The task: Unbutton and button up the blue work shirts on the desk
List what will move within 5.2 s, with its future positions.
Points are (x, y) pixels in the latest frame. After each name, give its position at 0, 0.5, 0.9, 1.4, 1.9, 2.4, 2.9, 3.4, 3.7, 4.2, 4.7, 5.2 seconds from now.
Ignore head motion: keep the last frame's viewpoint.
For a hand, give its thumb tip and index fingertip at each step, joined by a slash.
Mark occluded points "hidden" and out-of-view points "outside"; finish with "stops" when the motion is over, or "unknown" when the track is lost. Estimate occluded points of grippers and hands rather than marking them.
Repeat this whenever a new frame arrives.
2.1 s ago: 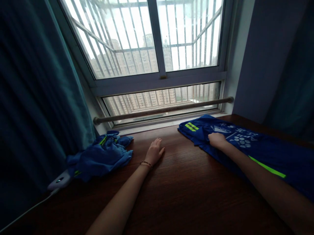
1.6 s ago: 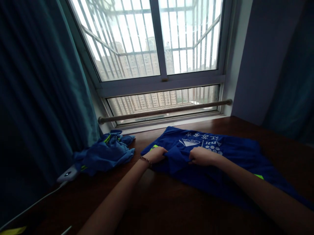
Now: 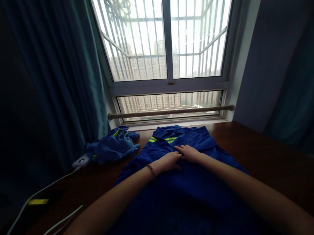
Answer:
dark blue work shirt with reflective stripes: (181, 180) (176, 179) (178, 178) (179, 172) (179, 169) (176, 171) stops
left hand: (180, 170)/(182, 160) (142, 136)/(141, 136) unknown
right hand: (181, 158)/(175, 147) (193, 145)/(193, 146) (239, 127)/(245, 125) (182, 142)/(183, 136) (180, 142)/(181, 139) (176, 143)/(173, 141) (175, 145)/(172, 142) (176, 145)/(172, 142) (176, 145)/(172, 143) stops

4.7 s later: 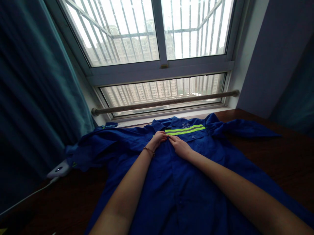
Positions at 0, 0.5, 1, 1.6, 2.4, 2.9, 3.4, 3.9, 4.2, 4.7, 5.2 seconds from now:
left hand: (170, 136)/(167, 135) (170, 136)/(166, 136) (172, 136)/(169, 134) (171, 134)/(169, 133) (171, 133)/(170, 133) (172, 133)/(170, 133) (176, 131)/(175, 131) unknown
right hand: (175, 144)/(167, 138) (174, 145)/(168, 139) (174, 144)/(169, 139) (175, 141)/(170, 138) (175, 141)/(171, 135) (174, 142)/(169, 138) (175, 138)/(175, 135) (180, 134)/(178, 135) (181, 133)/(179, 130) (181, 149)/(176, 146) (178, 151)/(174, 151)

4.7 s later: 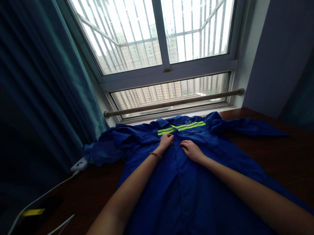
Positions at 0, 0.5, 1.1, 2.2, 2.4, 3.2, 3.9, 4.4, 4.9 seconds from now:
left hand: (175, 135)/(175, 138) (178, 142)/(174, 145) (178, 142)/(173, 144) (178, 142)/(174, 141) (178, 142)/(175, 141) (178, 142)/(174, 140) (178, 142)/(174, 141) (178, 142)/(175, 139) (177, 140)/(174, 139)

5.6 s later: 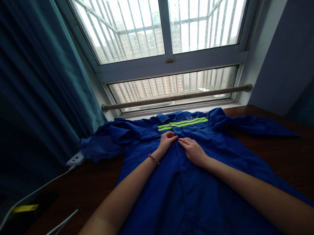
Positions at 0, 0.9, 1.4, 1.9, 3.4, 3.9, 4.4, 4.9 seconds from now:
left hand: (179, 137)/(176, 136) (177, 136)/(175, 134) (178, 137)/(176, 135) (178, 135)/(179, 132) (186, 158)/(179, 157) (185, 147)/(180, 149) (185, 151)/(184, 149) (185, 151)/(182, 148)
right hand: (185, 148)/(178, 142) (185, 148)/(177, 140) (185, 148)/(177, 140) (186, 145)/(181, 136) (189, 158)/(186, 156) (183, 154)/(181, 153) (184, 153)/(183, 155) (183, 152)/(187, 153)

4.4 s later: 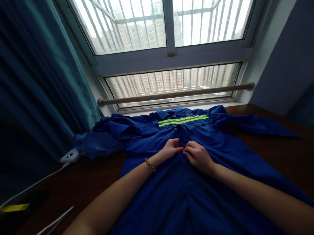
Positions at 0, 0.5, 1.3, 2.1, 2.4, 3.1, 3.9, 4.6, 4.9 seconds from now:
left hand: (186, 150)/(185, 147) (187, 149)/(183, 147) (187, 146)/(186, 145) (192, 154)/(185, 158) (186, 145)/(183, 152) (186, 144)/(181, 150) (185, 143)/(182, 150) (183, 153)/(183, 151) (181, 153)/(183, 145)
right hand: (185, 152)/(184, 154) (184, 150)/(188, 151) (186, 150)/(190, 151) (192, 145)/(190, 146) (188, 156)/(185, 155) (181, 156)/(178, 154) (183, 154)/(182, 151) (183, 158)/(185, 156) (184, 156)/(185, 155)

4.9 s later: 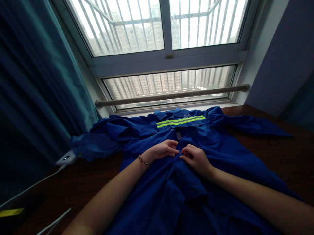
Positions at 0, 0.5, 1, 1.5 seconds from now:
left hand: (178, 153)/(180, 146) (178, 154)/(180, 146) (178, 152)/(179, 143) (185, 157)/(184, 148)

